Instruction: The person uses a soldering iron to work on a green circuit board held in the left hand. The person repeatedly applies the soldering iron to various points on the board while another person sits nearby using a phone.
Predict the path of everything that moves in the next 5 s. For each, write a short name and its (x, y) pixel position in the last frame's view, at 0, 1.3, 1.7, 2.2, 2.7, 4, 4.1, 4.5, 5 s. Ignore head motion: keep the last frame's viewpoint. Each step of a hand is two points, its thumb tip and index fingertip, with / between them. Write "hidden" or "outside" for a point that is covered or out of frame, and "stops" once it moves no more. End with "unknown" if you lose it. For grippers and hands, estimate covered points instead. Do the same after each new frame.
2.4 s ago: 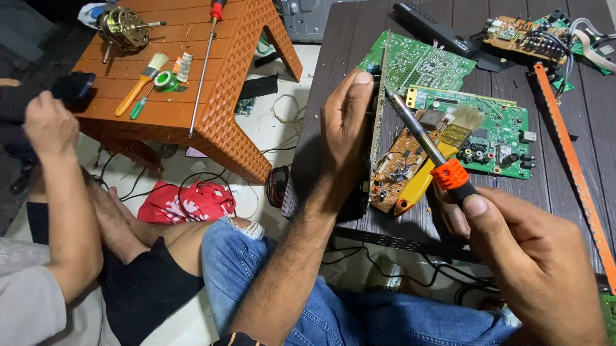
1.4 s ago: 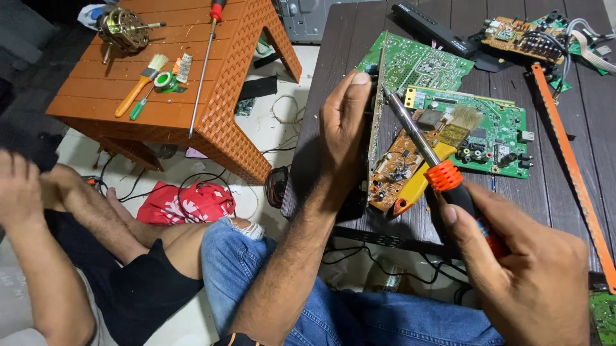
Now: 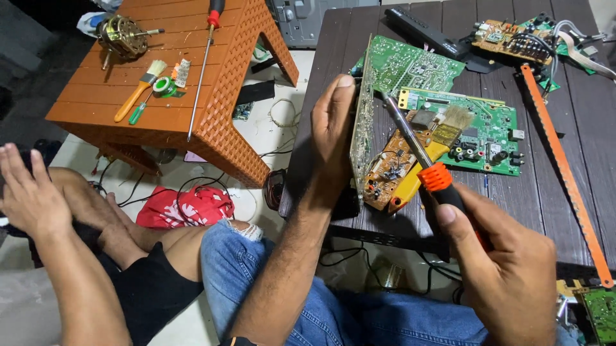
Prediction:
soldering iron with orange and black handle: (435, 178) (434, 174) (434, 175) (434, 175) (434, 171) (426, 174) stops
left hand: (348, 88)/(363, 108) (352, 87)/(355, 119) stops
right hand: (445, 212)/(446, 179) (447, 206)/(453, 177) (446, 208)/(452, 179) (445, 207)/(450, 181) (446, 206)/(459, 172) (437, 209)/(442, 180) stops

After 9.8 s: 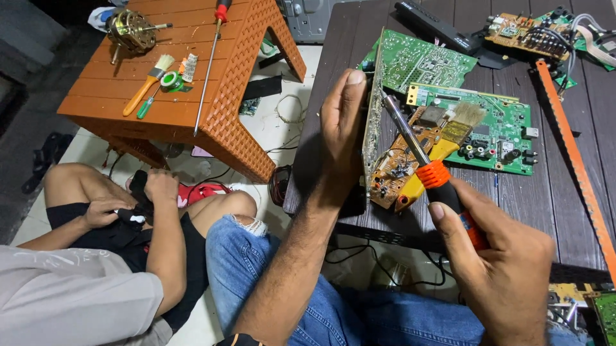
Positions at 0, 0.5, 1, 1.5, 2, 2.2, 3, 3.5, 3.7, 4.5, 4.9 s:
soldering iron with orange and black handle: (433, 175) (429, 175) (426, 175) (423, 177) (429, 177) (430, 179) (426, 185) stops
left hand: (358, 83)/(371, 106) (356, 84)/(367, 108) (356, 82)/(366, 111) (354, 82)/(366, 112) (355, 86)/(358, 68) (359, 84)/(375, 105) (359, 84)/(366, 115) stops
right hand: (439, 208)/(449, 176) (435, 209)/(448, 174) (430, 212)/(447, 174) (426, 212)/(445, 173) (441, 209)/(443, 176) (445, 210)/(438, 178) (443, 217)/(430, 186) (440, 210)/(433, 178) (439, 211)/(435, 176) (440, 209)/(424, 185) (438, 209)/(417, 195)

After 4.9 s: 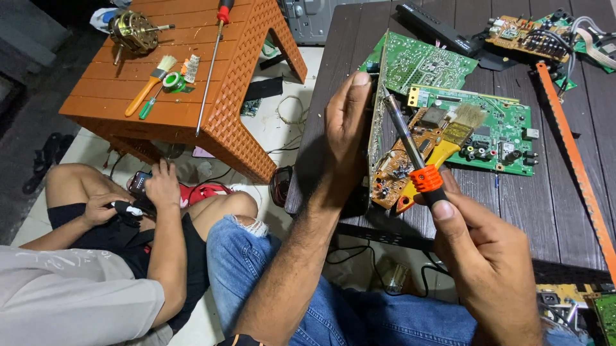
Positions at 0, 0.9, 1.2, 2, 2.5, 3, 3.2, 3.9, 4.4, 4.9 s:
soldering iron with orange and black handle: (425, 180) (435, 184) (435, 185) (432, 182) (434, 183) (439, 182) (445, 182) (442, 180) (471, 192) (502, 237)
green and tan circuit board: (376, 122) (393, 121) (399, 122) (398, 121) (399, 121) (399, 120) (399, 119) (393, 119) (413, 120) (395, 114)
left hand: (362, 86)/(371, 113) (374, 88)/(393, 100) (379, 90)/(393, 91) (372, 85)/(383, 101) (371, 87)/(382, 103) (381, 79)/(390, 101) (392, 78)/(393, 101) (382, 80)/(389, 104) (383, 81)/(390, 107) (358, 81)/(370, 112)
right hand: (439, 207)/(418, 194) (449, 209)/(417, 202) (449, 207)/(416, 207) (448, 206)/(432, 237) (448, 205)/(432, 237) (453, 204)/(457, 253) (458, 206)/(459, 253) (454, 209)/(434, 209) (487, 219)/(462, 243) (513, 272)/(476, 247)

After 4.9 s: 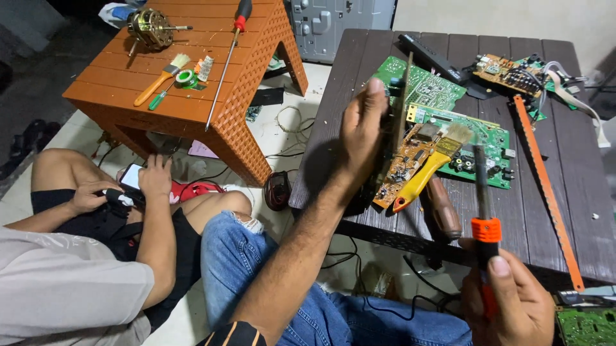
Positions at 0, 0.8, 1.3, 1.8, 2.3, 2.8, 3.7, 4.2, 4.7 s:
soldering iron with orange and black handle: (486, 230) (543, 304) (511, 293) (517, 282) (516, 284) (497, 279) (497, 208) (453, 198) (399, 205)
green and tan circuit board: (397, 125) (420, 158) (420, 158) (420, 158) (422, 156) (376, 61) (406, 166) (394, 163) (373, 163)
left hand: (376, 88)/(382, 117) (409, 106)/(410, 113) (367, 114)/(362, 117) (417, 241)/(421, 152) (419, 206)/(421, 147) (317, 77)/(332, 77) (374, 225)/(361, 161) (347, 215)/(353, 145) (340, 122)/(360, 131)
right hand: (495, 258)/(463, 240) (543, 338)/(500, 301) (510, 323)/(473, 292) (514, 312)/(479, 289) (517, 309)/(481, 288) (498, 307)/(466, 283) (442, 238)/(446, 228) (395, 220)/(422, 218) (335, 236)/(379, 208)

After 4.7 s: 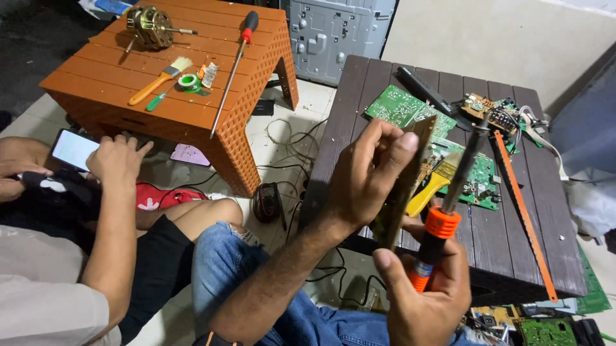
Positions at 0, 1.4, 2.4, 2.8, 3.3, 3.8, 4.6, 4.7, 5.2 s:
soldering iron with orange and black handle: (442, 223) (405, 227) (406, 228) (407, 229) (408, 230) (407, 229) (415, 227) stops
green and tan circuit board: (402, 183) (382, 166) (384, 168) (383, 168) (385, 168) (384, 168) (390, 167) stops
left hand: (405, 146)/(404, 154) (391, 124)/(392, 145) (396, 121)/(385, 150) (395, 132)/(384, 142) (396, 124)/(384, 155) (394, 134)/(381, 145) (400, 124)/(393, 151) stops
right hand: (381, 250)/(419, 225) (401, 254)/(409, 230) (405, 253)/(407, 235) (405, 256)/(409, 231) (407, 256)/(409, 234) (405, 255)/(410, 231) (412, 251)/(418, 227) (411, 250)/(416, 226) (409, 249)/(412, 228)

